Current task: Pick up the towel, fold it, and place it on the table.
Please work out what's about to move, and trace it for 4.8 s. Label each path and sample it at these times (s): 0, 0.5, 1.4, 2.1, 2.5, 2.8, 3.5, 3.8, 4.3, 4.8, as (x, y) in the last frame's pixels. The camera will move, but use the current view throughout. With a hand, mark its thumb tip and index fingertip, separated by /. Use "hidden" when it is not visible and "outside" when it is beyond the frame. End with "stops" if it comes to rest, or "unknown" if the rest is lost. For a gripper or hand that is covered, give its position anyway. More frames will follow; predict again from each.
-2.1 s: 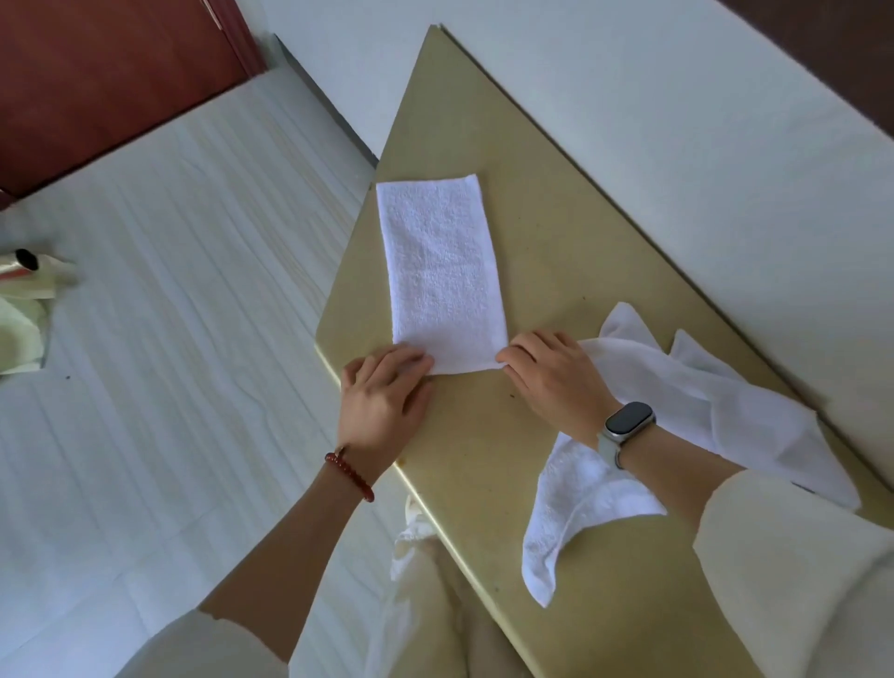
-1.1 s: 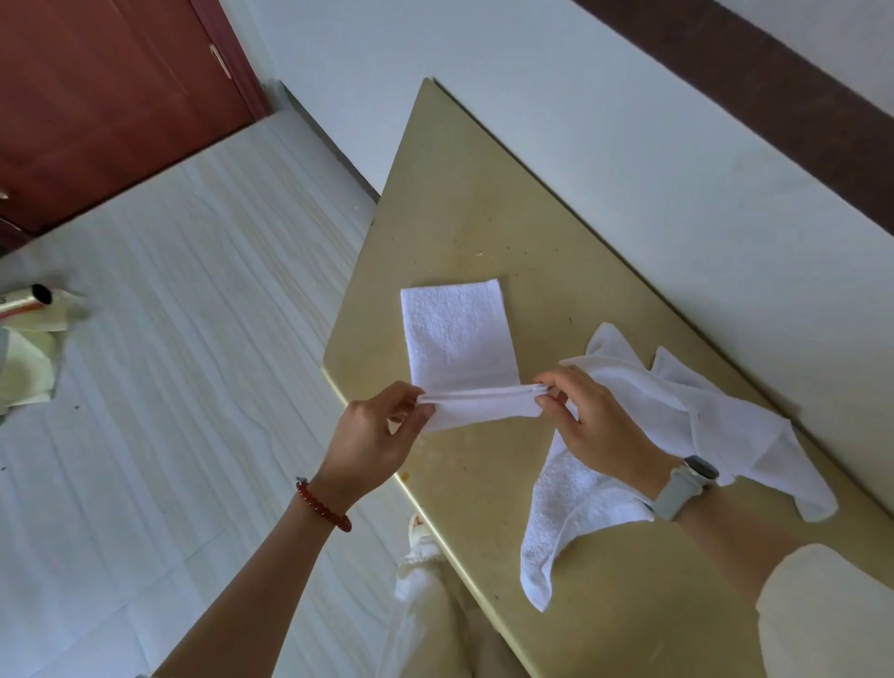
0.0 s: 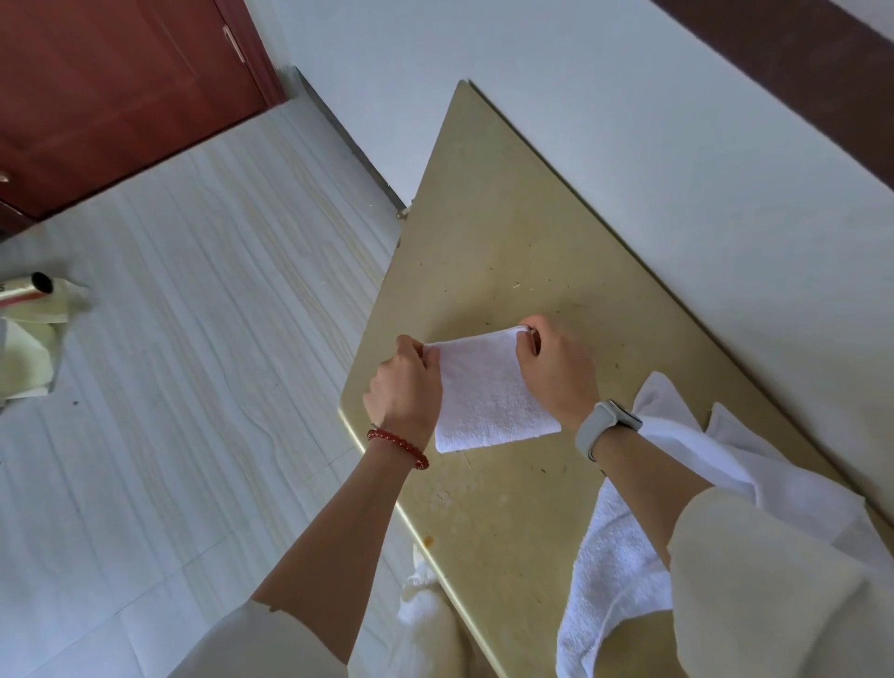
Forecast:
white towel: (487, 390) (467, 386) (489, 387) (478, 384) (490, 356) (369, 438) outside outside outside outside
left hand: (422, 341)/(418, 354) (428, 353)/(418, 370) (457, 417)/(434, 368) (445, 394)/(415, 338) (443, 369)/(434, 370) (290, 425)/(285, 440) outside outside unknown
right hand: (528, 327)/(523, 324) (485, 392)/(472, 363) (533, 355)/(547, 357) (520, 355)/(512, 360) (548, 331)/(534, 325) (415, 386)/(418, 391) outside outside outside outside

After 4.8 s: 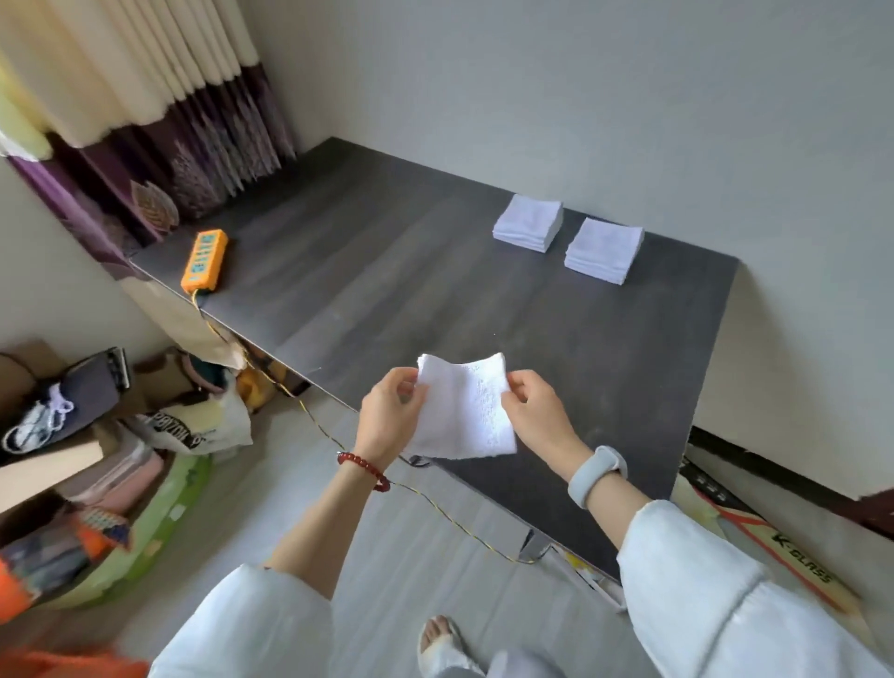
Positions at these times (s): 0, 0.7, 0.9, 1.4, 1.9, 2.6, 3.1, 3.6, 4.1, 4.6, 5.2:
white towel: (462, 408) (512, 209) (524, 203) (530, 224) (528, 226) (529, 217) (529, 217) hidden hidden hidden hidden
left hand: (420, 385)/(423, 377) (490, 188)/(492, 188) (505, 181)/(507, 182) (512, 205)/(513, 208) (517, 212)/(517, 203) (503, 185)/(511, 171) (519, 286)/(542, 279) unknown
right hand: (505, 390)/(499, 380) (543, 206)/(544, 205) (555, 200)/(556, 199) (559, 218)/(564, 216) (537, 233)/(553, 216) (538, 194)/(544, 190) (580, 379)/(589, 370) unknown

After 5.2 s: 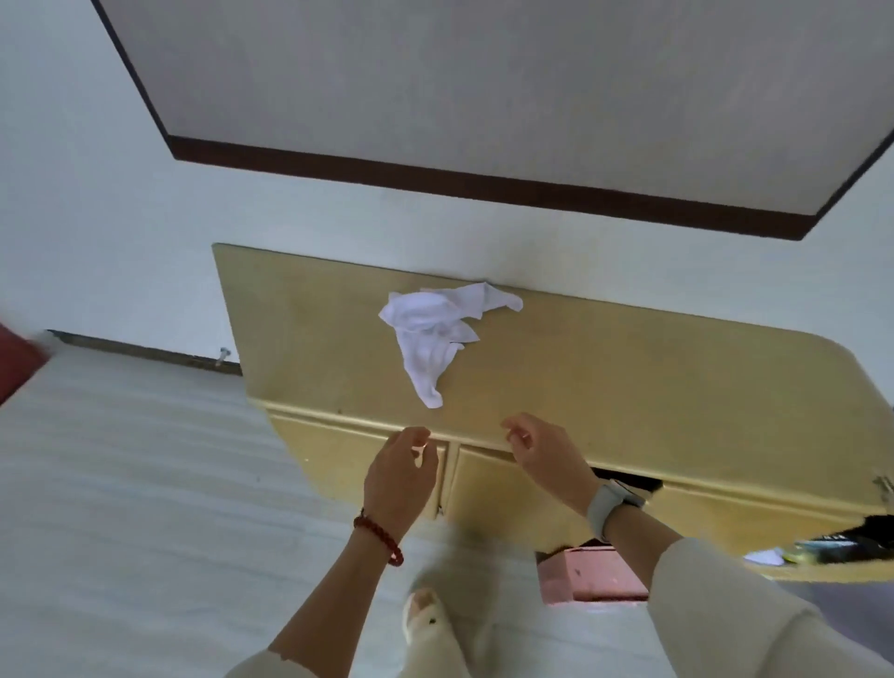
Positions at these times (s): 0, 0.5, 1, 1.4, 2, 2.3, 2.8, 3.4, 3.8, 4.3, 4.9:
white towel: (427, 352) (427, 352) (422, 350) (344, 264) (347, 342) (365, 371) (353, 369) (357, 370) (357, 370) (354, 363) (329, 374)
left hand: (429, 442)/(430, 431) (448, 398)/(429, 388) (378, 368)/(381, 366) (268, 255)/(272, 255) (316, 405)/(317, 400) (320, 417)/(323, 412) (277, 374)/(281, 371) (280, 373)/(284, 375) (283, 371)/(284, 373) (282, 368)/(269, 365) (298, 390)/(298, 366)
right hand: (513, 434)/(500, 426) (477, 354)/(467, 339) (456, 309)/(455, 310) (372, 196)/(368, 200) (422, 339)/(414, 342) (437, 359)/(433, 363) (387, 314)/(385, 319) (390, 312)/(391, 319) (393, 316)/(390, 318) (392, 316)/(385, 309) (370, 376)/(363, 370)

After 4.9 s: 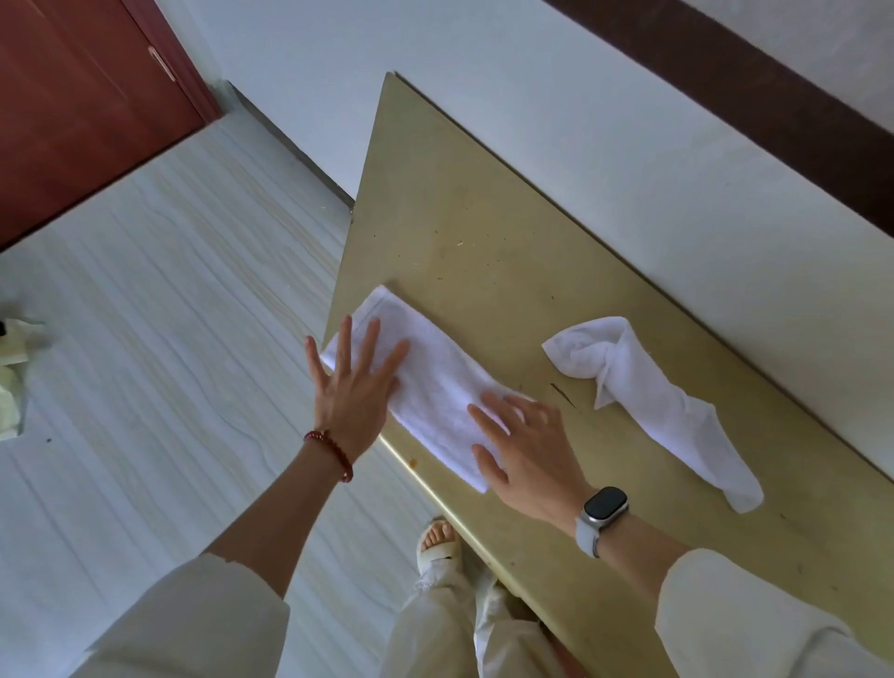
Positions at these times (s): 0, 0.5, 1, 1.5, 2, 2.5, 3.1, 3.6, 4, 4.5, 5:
white towel: (430, 384) (429, 390) (459, 399) (463, 404) (464, 407) (467, 407) (489, 454) (488, 457) (485, 442) (478, 440) (477, 438)
left hand: (383, 379)/(399, 344) (445, 479)/(442, 449) (466, 493)/(460, 484) (462, 490)/(465, 494) (440, 510)/(458, 507) (463, 495)/(471, 488) (462, 534)/(467, 525) (425, 423)/(418, 421) (426, 396)/(428, 397) (426, 396)/(424, 405) (464, 449)/(451, 412)
right hand: (479, 443)/(477, 412) (538, 466)/(517, 447) (547, 484)/(536, 483) (538, 483)/(536, 485) (554, 490)/(535, 491) (509, 509)/(510, 456) (566, 521)/(549, 507) (524, 413)/(523, 418) (514, 377)/(517, 399) (511, 377)/(516, 374) (495, 425)/(489, 389)

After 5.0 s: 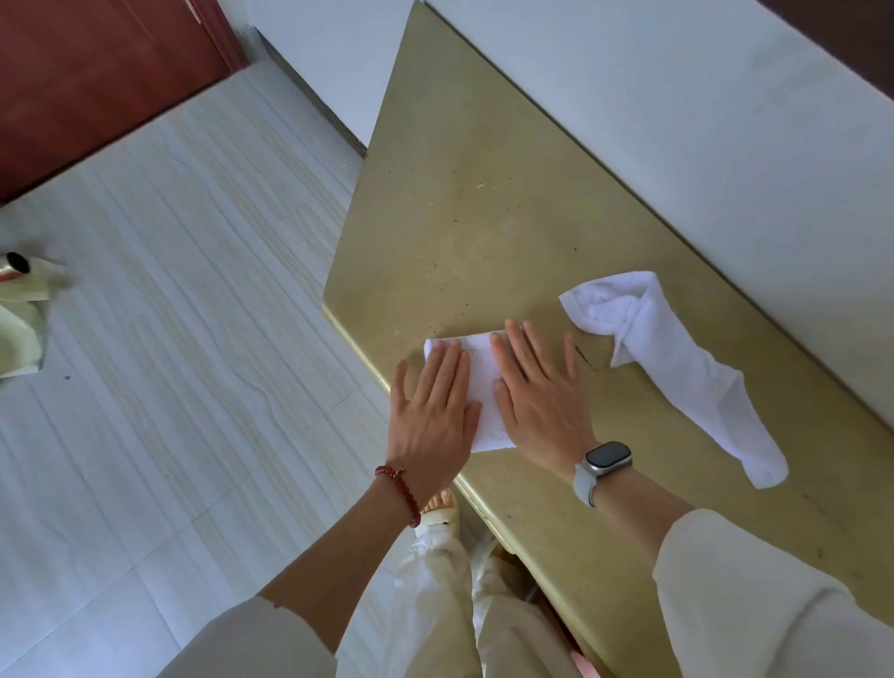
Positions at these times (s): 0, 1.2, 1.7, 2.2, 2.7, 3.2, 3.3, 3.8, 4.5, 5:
white towel: (482, 389) (491, 385) (507, 387) (443, 463) outside outside outside hidden hidden outside
left hand: (468, 398)/(457, 361) (463, 399)/(448, 356) (460, 365)/(443, 351) (377, 447)/(369, 442) outside outside outside unknown
right hand: (503, 376)/(499, 340) (521, 352)/(517, 353) (554, 354)/(551, 354) (486, 411)/(483, 407) outside outside outside unknown

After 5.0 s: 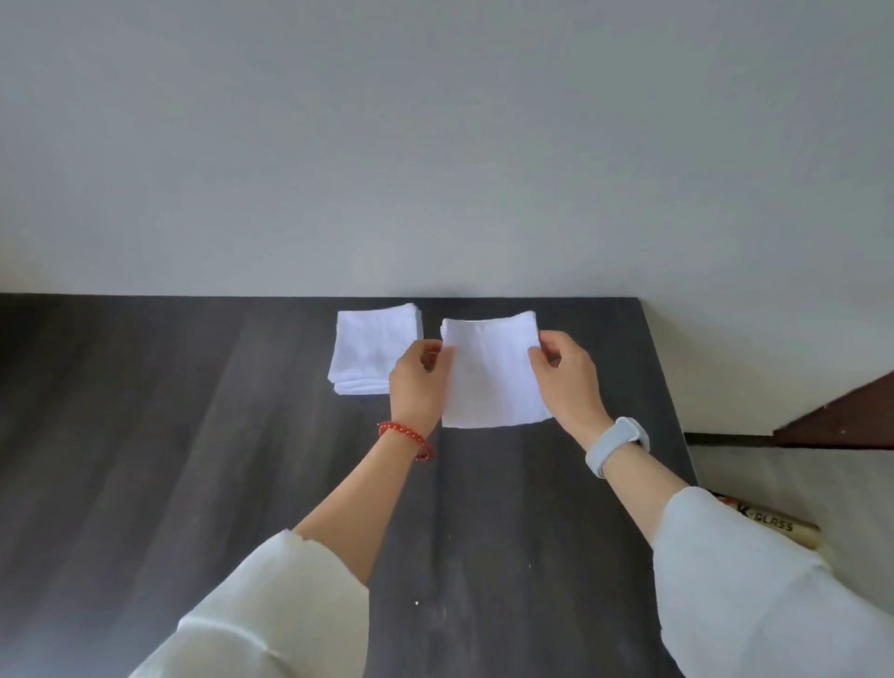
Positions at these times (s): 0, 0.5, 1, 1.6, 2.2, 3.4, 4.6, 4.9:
white towel: (492, 370) (497, 348) (499, 354) (506, 357) (506, 357) hidden hidden hidden
left hand: (447, 346)/(446, 346) (454, 324)/(454, 328) (487, 350)/(468, 324) (487, 343)/(480, 312) outside unknown
right hand: (535, 345)/(532, 335) (532, 327)/(531, 320) (519, 352)/(527, 319) (568, 348)/(555, 342) unknown

